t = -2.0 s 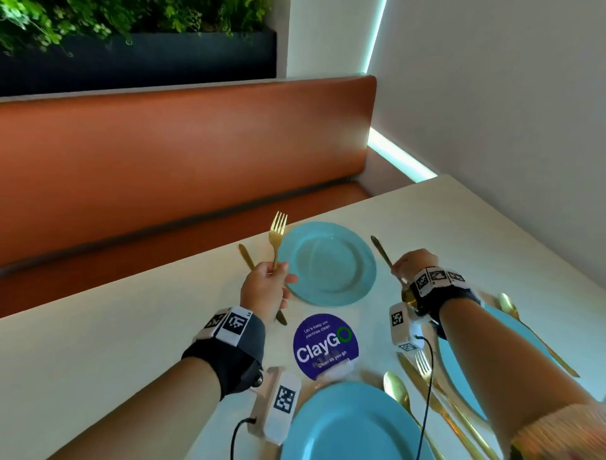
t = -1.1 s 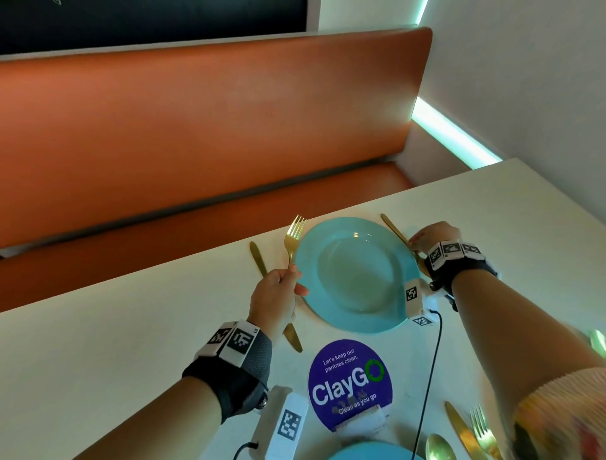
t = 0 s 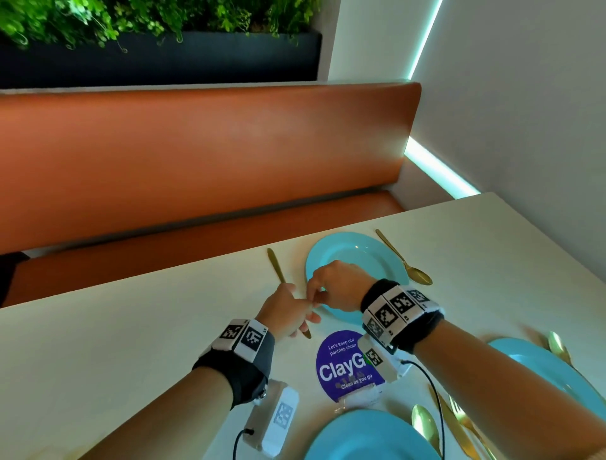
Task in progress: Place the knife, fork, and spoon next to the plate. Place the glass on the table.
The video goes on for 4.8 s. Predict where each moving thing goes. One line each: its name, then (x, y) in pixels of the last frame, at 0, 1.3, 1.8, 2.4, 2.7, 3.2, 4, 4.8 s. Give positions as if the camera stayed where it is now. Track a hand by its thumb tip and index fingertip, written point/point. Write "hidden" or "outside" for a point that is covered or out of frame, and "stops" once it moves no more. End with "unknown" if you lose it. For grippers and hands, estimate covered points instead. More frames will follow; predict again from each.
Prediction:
gold fork: hidden (286, 268) (292, 279) stops
left hand: (313, 298)/(296, 284) (212, 305)/(198, 297) (238, 326)/(222, 313) outside outside outside outside outside
right hand: (312, 293)/(308, 299) (301, 269)/(302, 276) (322, 281)/(341, 285) outside outside outside outside outside

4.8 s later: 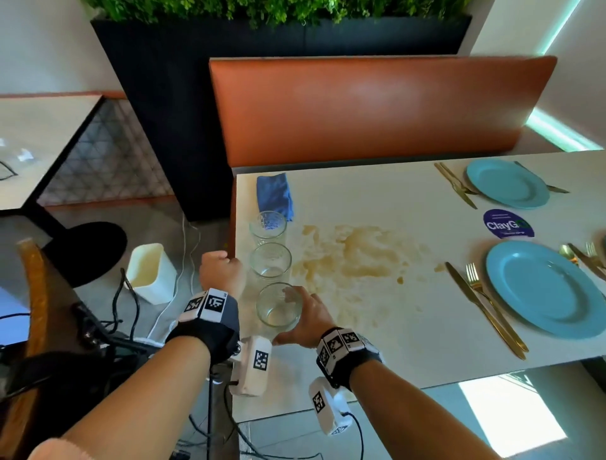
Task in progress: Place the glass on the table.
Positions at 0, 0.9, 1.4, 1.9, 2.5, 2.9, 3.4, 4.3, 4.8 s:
clear drinking glass: (280, 308) (376, 264) (567, 206) outside outside stops
clear drinking glass: (272, 265) (306, 267) (483, 186) (564, 173) (561, 190) (558, 208) (558, 218) stops
left hand: (228, 261)/(223, 251) (318, 285)/(293, 264) (505, 211)/(464, 183) (588, 187)/(541, 175) (577, 204)/(541, 190) (568, 225)/(540, 203) (569, 237)/(538, 208) (438, 213)/(430, 200) (299, 191)/(290, 181)
right hand: (272, 341)/(288, 289) (365, 287)/(384, 257) (547, 218)/(574, 205) outside (601, 211)/outside (597, 214)/outside outside (461, 234)/(476, 220) (285, 257)/(303, 229)

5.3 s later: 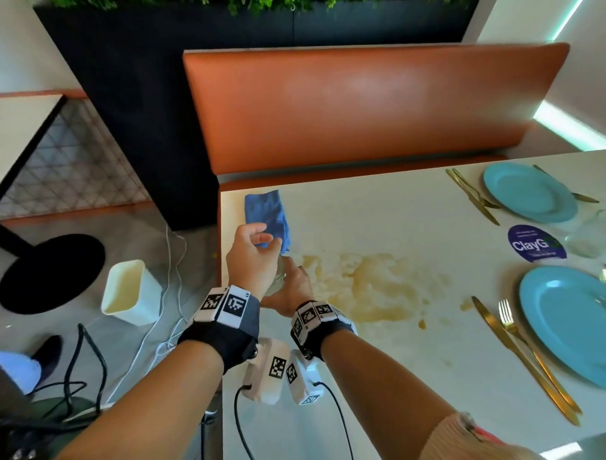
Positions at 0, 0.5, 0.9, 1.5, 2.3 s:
clear drinking glass: (278, 275) (458, 228) (596, 214) (569, 227) (538, 237)
left hand: (276, 234)/(264, 222) (415, 224)/(395, 195) (577, 259)/(533, 215) (566, 261)/(524, 240) (530, 270)/(492, 239)
right hand: (255, 298)/(275, 263) (428, 248)/(446, 225) (558, 246)/(555, 221) (575, 242)/(577, 219) (605, 258)/(603, 242)

